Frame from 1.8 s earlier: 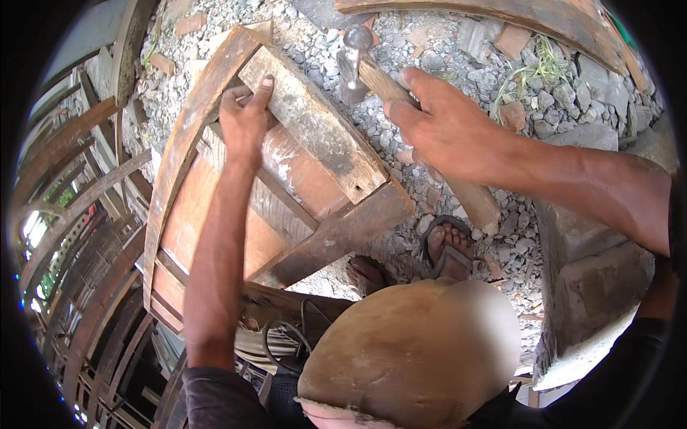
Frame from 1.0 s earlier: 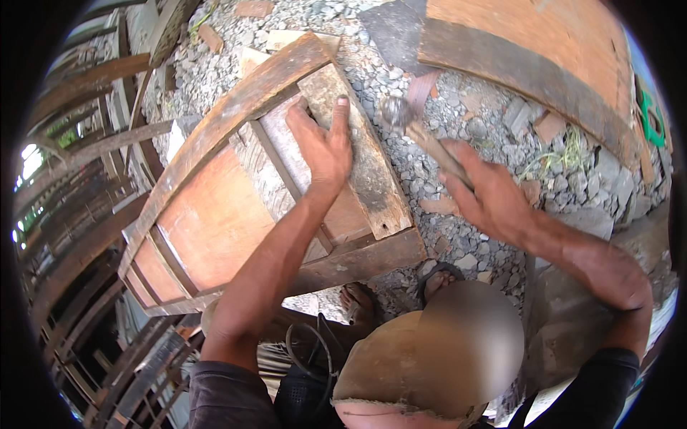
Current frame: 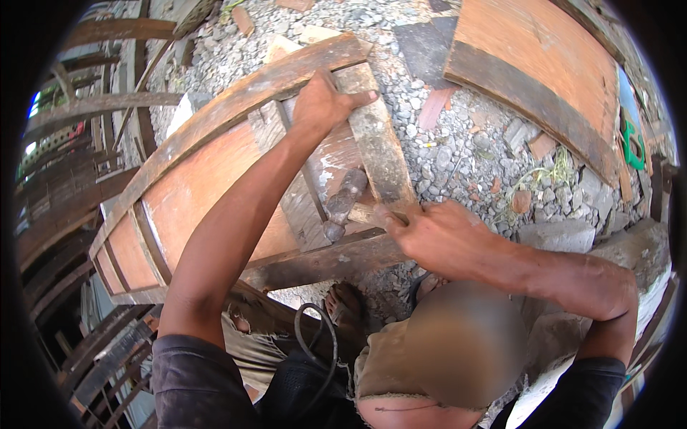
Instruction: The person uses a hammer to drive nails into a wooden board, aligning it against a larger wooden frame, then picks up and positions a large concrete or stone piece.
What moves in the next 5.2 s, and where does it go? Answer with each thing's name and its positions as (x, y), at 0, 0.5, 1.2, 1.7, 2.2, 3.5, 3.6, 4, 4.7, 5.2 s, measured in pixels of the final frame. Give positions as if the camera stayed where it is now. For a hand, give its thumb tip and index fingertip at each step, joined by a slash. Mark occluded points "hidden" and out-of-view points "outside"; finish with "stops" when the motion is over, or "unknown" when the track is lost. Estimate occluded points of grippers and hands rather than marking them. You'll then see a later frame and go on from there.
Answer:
hammer with wooden handle: (381, 217) (484, 167) (507, 170) (507, 170) (507, 170) (507, 170) (507, 170) (507, 170) (507, 170) (491, 179)
short weathered wooden board: (378, 142) (386, 144) (384, 144) (356, 142) (334, 140) (369, 138) (370, 141) (375, 150) (379, 152) (371, 146)
left hand: (375, 98)/(330, 86) (400, 114)/(334, 86) (399, 109)/(330, 83) (344, 101)/(350, 85) (336, 109)/(338, 107) (356, 78)/(328, 80) (373, 86)/(325, 79) (382, 93)/(325, 76) (379, 93)/(326, 73) (368, 89)/(327, 73)
right hand: (427, 238)/(404, 216) (516, 188)/(486, 157) (366, 188)/(411, 139) (359, 189)/(388, 131) (330, 197)/(363, 136) (378, 187)/(402, 152) (380, 188)/(405, 152) (403, 192)/(402, 173) (427, 207)/(424, 196) (485, 188)/(494, 176)

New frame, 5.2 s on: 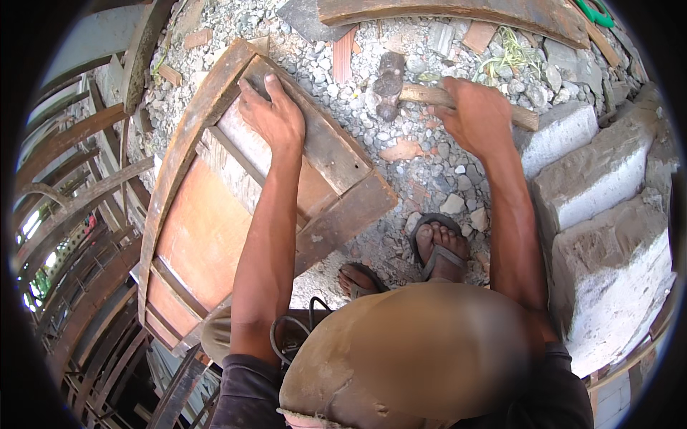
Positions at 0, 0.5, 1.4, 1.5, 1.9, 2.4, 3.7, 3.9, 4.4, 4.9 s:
hammer with wooden handle: (445, 99) (389, 138) (413, 140) (411, 142) (436, 157) (421, 176) (291, 80) (275, 84) (308, 76) (302, 64)
left hand: (274, 78)/(241, 83) (273, 86)/(243, 83) (311, 95)/(250, 92) (310, 94)/(255, 88) (310, 101)/(256, 88) (312, 104)/(256, 88) (290, 101)/(258, 102) (290, 102)/(259, 107) (288, 101)/(255, 97) (283, 104)/(253, 100)
right hand: (442, 111)/(447, 94) (384, 138)/(389, 155) (402, 143)/(399, 153) (400, 150)/(400, 158) (425, 165)/(419, 160) (415, 183)/(411, 178) (293, 91)/(306, 75) (282, 102)/(294, 84) (309, 90)/(321, 87) (298, 77)/(315, 74)

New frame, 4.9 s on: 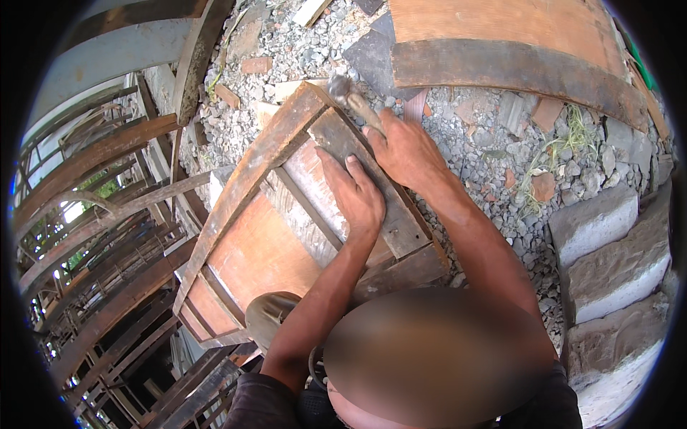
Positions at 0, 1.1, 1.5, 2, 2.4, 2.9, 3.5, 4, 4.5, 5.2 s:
hammer with wooden handle: (371, 118) (449, 191) (490, 219) (497, 260) (492, 258) (480, 267) (498, 251) (422, 291) (395, 298) (393, 297)
left hand: (351, 158)/(319, 147) (349, 156)/(318, 146) (362, 154)/(325, 132) (361, 154)/(325, 135) (362, 154)/(324, 135) (363, 153)/(325, 135) (362, 153)/(322, 136) (370, 158)/(315, 134) (368, 158)/(313, 131) (368, 159)/(320, 134)
right hand: (367, 135)/(383, 129) (441, 204)/(446, 206) (477, 233)/(484, 230) (482, 271)/(479, 263) (474, 270)/(470, 265) (472, 269)/(472, 274) (483, 259)/(484, 262) (426, 309)/(430, 276) (404, 321)/(404, 293) (408, 320)/(408, 297)

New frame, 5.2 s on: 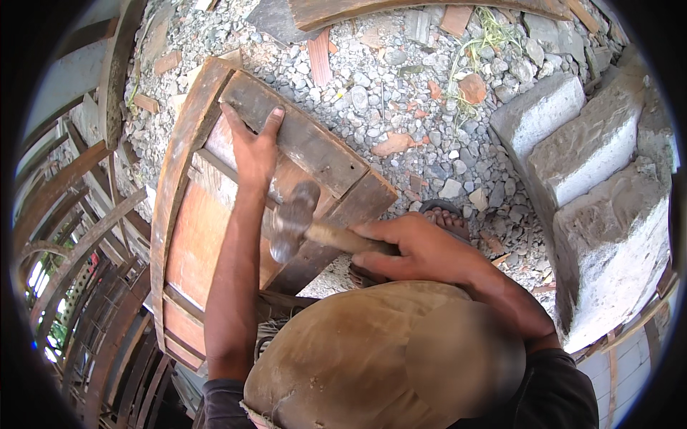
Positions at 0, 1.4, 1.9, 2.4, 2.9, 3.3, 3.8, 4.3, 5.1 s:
hammer with wooden handle: (346, 240) (433, 150) (433, 150) (433, 150) (433, 150) (433, 150) (427, 149) (439, 161) (471, 151)
short weathered wooden board: (297, 133) (278, 128) (299, 102) (280, 121) (284, 133) (284, 130) (294, 133) (292, 130) (228, 155)
left hand: (285, 113)/(235, 106) (230, 121)/(223, 117) (243, 129)/(239, 123) (253, 113)/(265, 106) (265, 121)/(268, 128) (276, 105)/(248, 115) (270, 114)/(248, 120) (277, 108)/(238, 124) (180, 124)/(215, 98)
right hand: (369, 260)/(363, 237) (310, 173)/(316, 101) (332, 107)/(307, 111) (307, 138)/(314, 108) (312, 143)/(321, 126) (313, 132)/(320, 113) (423, 164)/(431, 134) (430, 146)/(426, 164) (466, 138)/(462, 156)

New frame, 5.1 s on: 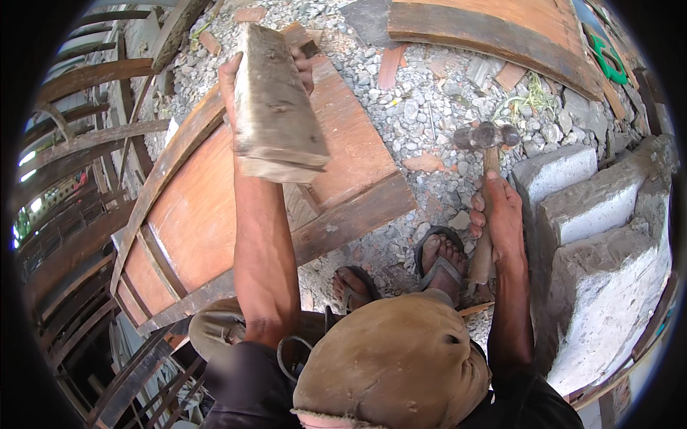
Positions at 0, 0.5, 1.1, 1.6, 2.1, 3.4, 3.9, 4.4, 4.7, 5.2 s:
hammer with wooden handle: (491, 184) (494, 188) (471, 154) (458, 136) (463, 143) (461, 132) (490, 142) (495, 127) stops
short weathered wooden board: (275, 105) (329, 66) (347, 67) (321, 77) (341, 82) (334, 78) (287, 71) (292, 50) (339, 32) (407, 43)
left hand: (250, 54)/(288, 51) (319, 47)/(295, 41) (384, 65)/(285, 73) (352, 72)/(276, 69) (354, 67)/(282, 75) (350, 70)/(286, 77) (232, 81)/(251, 58) (228, 73)/(253, 45) (260, 60)/(298, 39) (382, 46)/(353, 45)
right hand: (490, 171)/(481, 188) (489, 177)/(482, 194) (459, 154)/(462, 158) (451, 131)/(452, 144) (454, 142)/(458, 146) (445, 118)/(452, 132) (480, 138)/(475, 149) (488, 126)/(506, 119) (448, 54)/outside (449, 38)/(443, 11)

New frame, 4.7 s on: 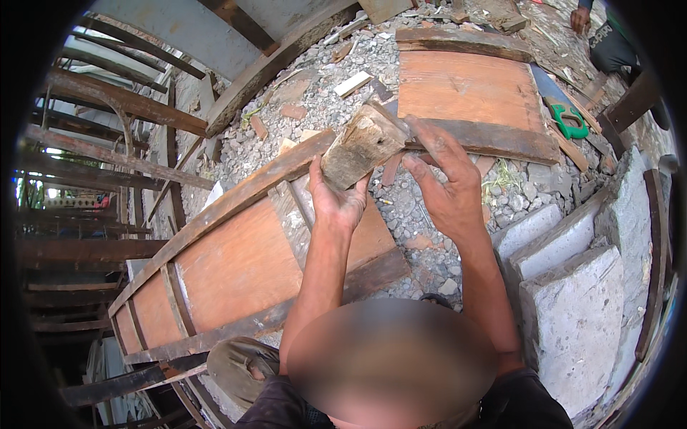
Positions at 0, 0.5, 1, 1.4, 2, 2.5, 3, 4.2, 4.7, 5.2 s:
hammer with wooden handle: (467, 210) (466, 210) (464, 210) (468, 211) (496, 121) (471, 117) (470, 133) (488, 171) stops
short weathered wooden board: (362, 146) (400, 157) (368, 118) (387, 102) (409, 134) (402, 137) (405, 136) (405, 95) (374, 133) (380, 168)
left hand: (311, 158)/(335, 147) (386, 159)/(370, 156) (391, 114)/(361, 83) (396, 111)/(394, 83) (429, 146)/(420, 129) (426, 145)/(420, 127) (426, 144)/(422, 127) (424, 87)/(405, 79) (340, 96)/(378, 101) (371, 151)/(344, 140)
right hand: (416, 163)/(421, 126) (419, 153)/(415, 138) (452, 200)/(462, 185) (462, 221)/(468, 216) (484, 122)/(497, 113) (464, 123)/(470, 111) (466, 132)/(473, 126) (485, 173)/(504, 162) (389, 185)/(397, 164) (417, 195)/(401, 196)

